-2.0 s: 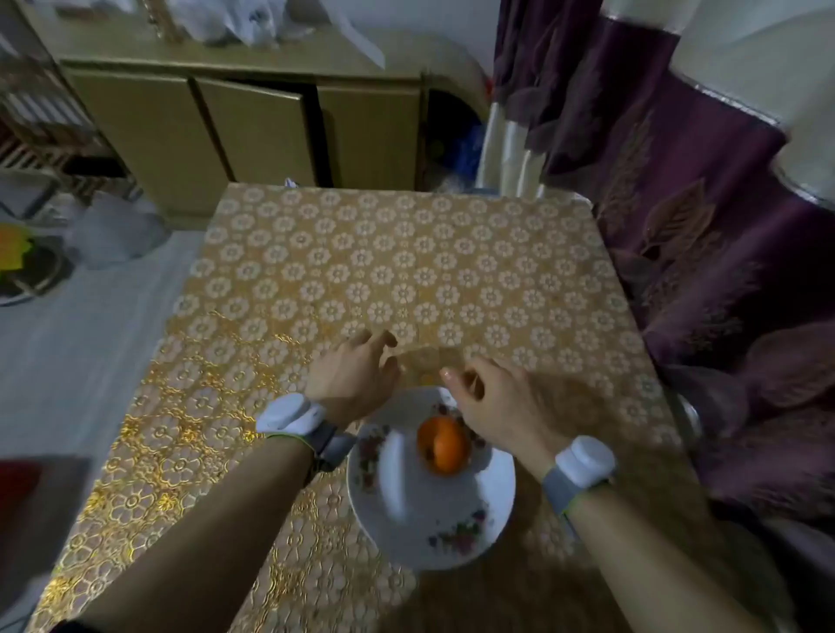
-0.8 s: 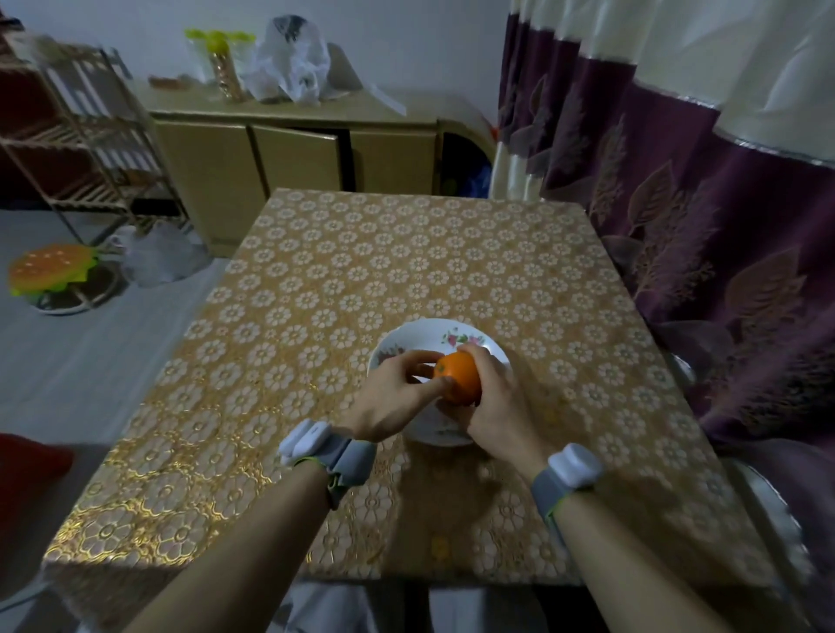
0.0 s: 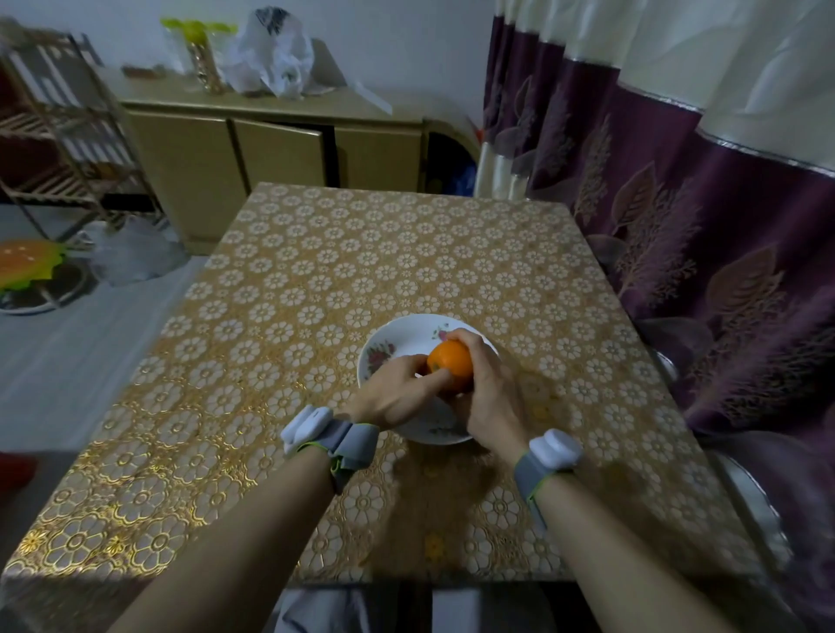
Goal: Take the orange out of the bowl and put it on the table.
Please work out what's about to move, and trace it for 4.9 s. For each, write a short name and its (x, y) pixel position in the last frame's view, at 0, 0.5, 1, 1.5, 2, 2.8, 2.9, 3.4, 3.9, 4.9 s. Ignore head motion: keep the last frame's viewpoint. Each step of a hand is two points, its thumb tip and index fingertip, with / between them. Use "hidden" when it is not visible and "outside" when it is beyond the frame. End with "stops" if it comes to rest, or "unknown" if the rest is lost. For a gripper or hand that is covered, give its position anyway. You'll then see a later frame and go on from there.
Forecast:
orange: (450, 364) (451, 352) (427, 343) (428, 351) (427, 355) (443, 349) (444, 348) (438, 350) (424, 357) (436, 357)
left hand: (458, 370)/(445, 378) (464, 359)/(447, 350) (428, 311)/(431, 328) (417, 299)/(429, 337) (410, 303)/(428, 346) (418, 308)/(448, 345) (422, 312)/(445, 350) (428, 311)/(439, 334) (401, 320)/(415, 336) (413, 309)/(431, 343)
right hand: (446, 385)/(450, 331) (442, 372)/(460, 328) (426, 352)/(443, 315) (432, 378)/(431, 356) (431, 351)/(440, 378) (481, 301)/(456, 319) (479, 301)/(455, 321) (470, 284)/(448, 322) (435, 312)/(428, 337) (455, 308)/(451, 338)

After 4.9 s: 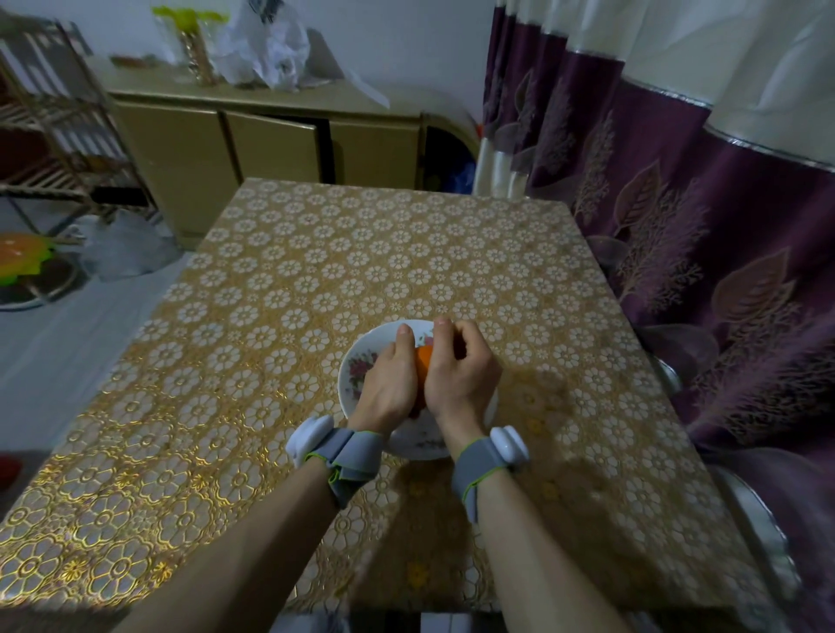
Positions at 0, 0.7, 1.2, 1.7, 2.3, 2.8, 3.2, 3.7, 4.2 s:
orange: (423, 368) (417, 371) (423, 375) (417, 373) (402, 367) (421, 368) (426, 375) (423, 388) (410, 429)
left hand: (399, 317)/(420, 351) (401, 316)/(427, 361) (399, 320)/(399, 333) (396, 317)/(399, 338) (379, 315)/(405, 346) (388, 309)/(426, 363) (399, 313)/(440, 368) (392, 331)/(392, 345) (387, 361)/(423, 410)
right hand: (444, 317)/(439, 348) (421, 327)/(439, 358) (438, 313)/(444, 353) (438, 310)/(439, 346) (433, 334)/(436, 373) (452, 318)/(449, 317) (450, 318)/(438, 346) (450, 316)/(439, 368) (429, 386)/(436, 402)

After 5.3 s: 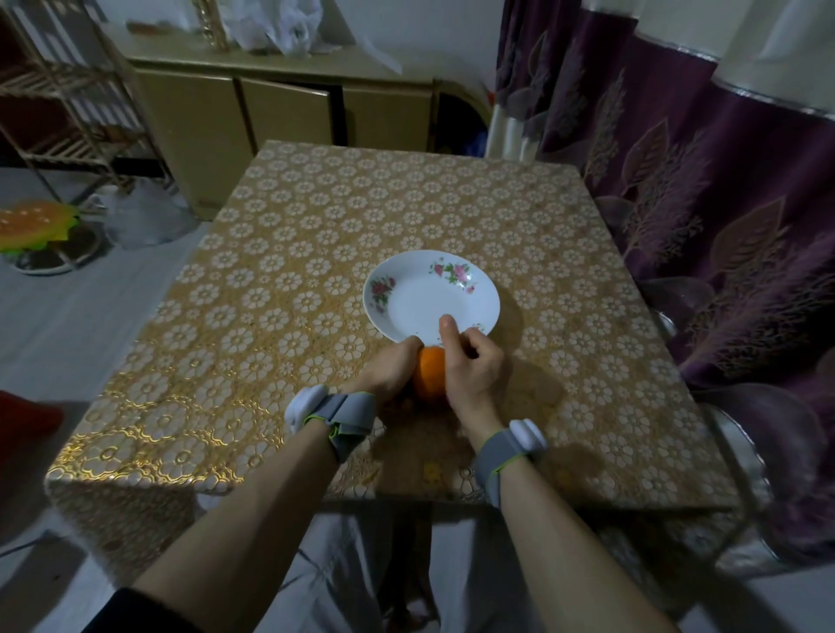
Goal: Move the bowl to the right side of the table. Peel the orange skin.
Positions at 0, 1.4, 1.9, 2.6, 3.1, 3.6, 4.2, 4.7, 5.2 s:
orange: (429, 373) (364, 324) (371, 317) (393, 351) (403, 366) (407, 374) (399, 362) (389, 350) (386, 346)
white bowl with floral pattern: (431, 301) (403, 270) (447, 249) (473, 268) stops
left hand: (418, 339)/(424, 367) (350, 285)/(356, 310) (354, 286)/(366, 310) (375, 301)/(398, 330) (394, 313)/(396, 348) (412, 329)/(404, 353) (391, 315)/(394, 348) (375, 310)/(383, 334) (372, 294)/(393, 332)
right hand: (450, 318)/(458, 359) (454, 286)/(447, 319) (472, 283)/(463, 304) (413, 342)/(412, 317) (405, 382)/(425, 362) (401, 397)/(425, 387) (409, 377)/(421, 364) (425, 332)/(421, 319) (401, 350)/(402, 326)

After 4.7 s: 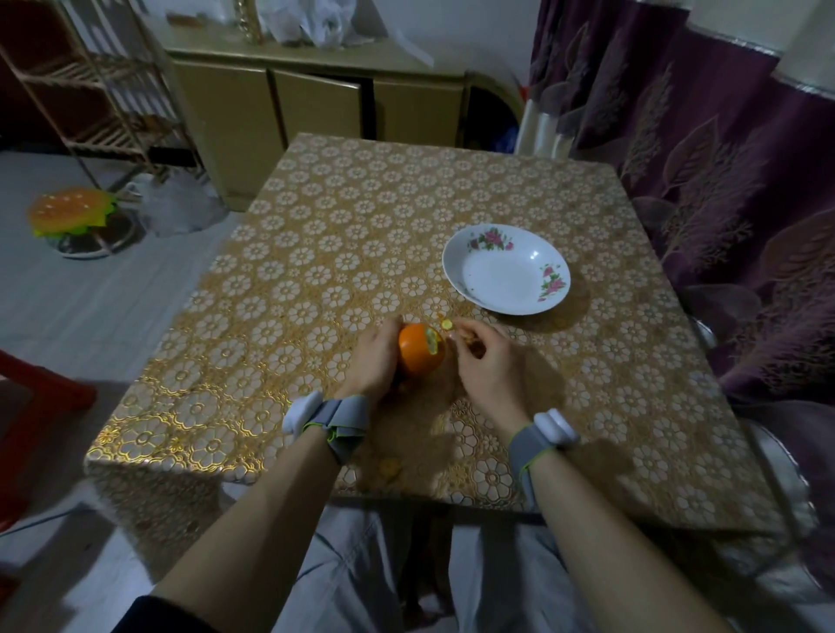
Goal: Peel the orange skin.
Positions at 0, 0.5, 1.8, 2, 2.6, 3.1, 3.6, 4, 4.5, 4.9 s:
orange: (419, 348) (416, 345) (434, 354) (437, 352) (439, 357) (427, 343) (426, 358) stops
pale piece of orange peel: hidden hidden hidden hidden hidden (480, 320) (492, 351) stops
left hand: (406, 308)/(413, 332) (404, 292)/(423, 331) (434, 339)/(423, 328) (440, 336)/(426, 331) (450, 318)/(441, 348) (417, 313)/(425, 329) (431, 316)/(434, 333) (436, 322)/(433, 336) (434, 328)/(434, 338) (429, 324)/(432, 328)
right hand: (455, 332)/(451, 319) (432, 349)/(433, 325) (457, 309)/(452, 343) (459, 308)/(457, 336) (476, 307)/(458, 348) (465, 306)/(463, 333) (450, 340)/(446, 359) (458, 351)/(456, 360) (455, 351)/(453, 370) (458, 335)/(448, 358)

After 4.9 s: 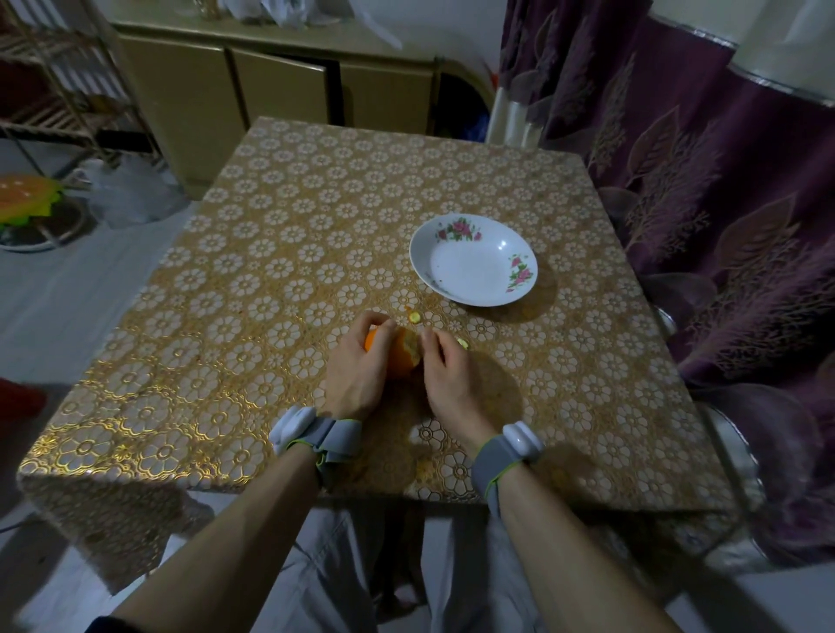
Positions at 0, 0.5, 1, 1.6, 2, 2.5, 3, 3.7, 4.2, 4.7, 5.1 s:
left hand: (393, 318)/(397, 321) (400, 322)/(399, 322) (394, 325)/(397, 326) (391, 319)/(394, 323) (407, 318)/(403, 334) (405, 327)/(402, 333) (369, 315)/(388, 323) (390, 316)/(392, 322) (384, 314)/(392, 322) (389, 316)/(392, 324) (383, 319)/(391, 323)
right hand: (424, 328)/(414, 353) (421, 338)/(416, 358) (419, 333)/(411, 359) (419, 329)/(414, 357) (433, 337)/(426, 354) (427, 336)/(428, 371) (436, 327)/(429, 321) (411, 346)/(408, 362) (409, 342)/(408, 362) (416, 339)/(411, 357) (411, 342)/(407, 364)

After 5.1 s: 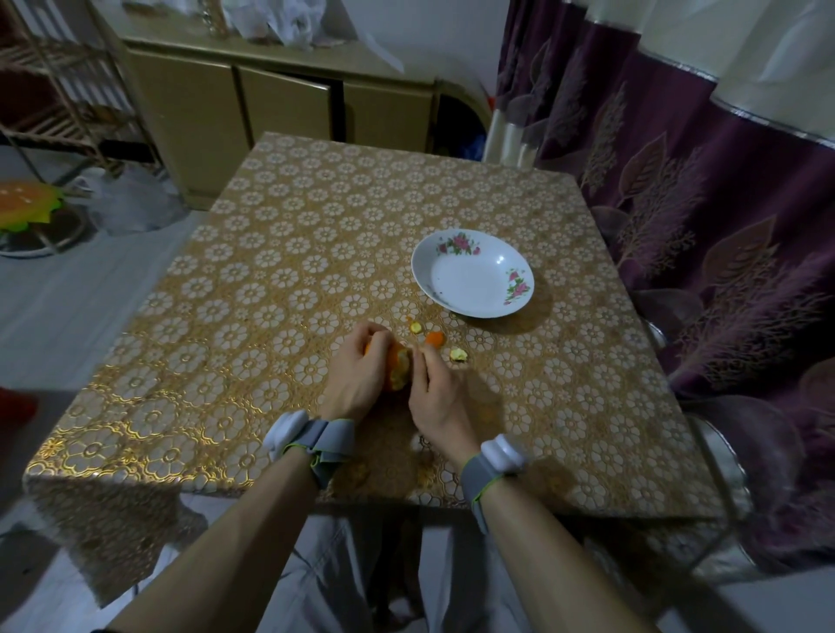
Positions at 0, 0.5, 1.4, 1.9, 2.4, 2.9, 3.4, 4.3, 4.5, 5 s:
orange: (391, 365) (391, 361) (390, 363) (394, 364) (390, 367) (397, 364) (396, 368) (372, 357) (375, 363) (384, 374)
left hand: (387, 328)/(395, 332) (383, 326)/(393, 328) (390, 330)/(393, 336) (397, 335)/(395, 337) (393, 337)/(393, 338) (395, 323)/(398, 342) (399, 331)/(398, 348) (350, 321)/(379, 342) (350, 332)/(381, 344) (387, 327)/(393, 348)
right hand: (414, 350)/(410, 371) (415, 344)/(410, 375) (418, 348)/(422, 380) (429, 351)/(420, 372) (420, 349)/(413, 379) (428, 341)/(421, 364) (421, 346)/(418, 360) (420, 342)/(421, 337) (400, 349)/(405, 390) (406, 359)/(412, 388)

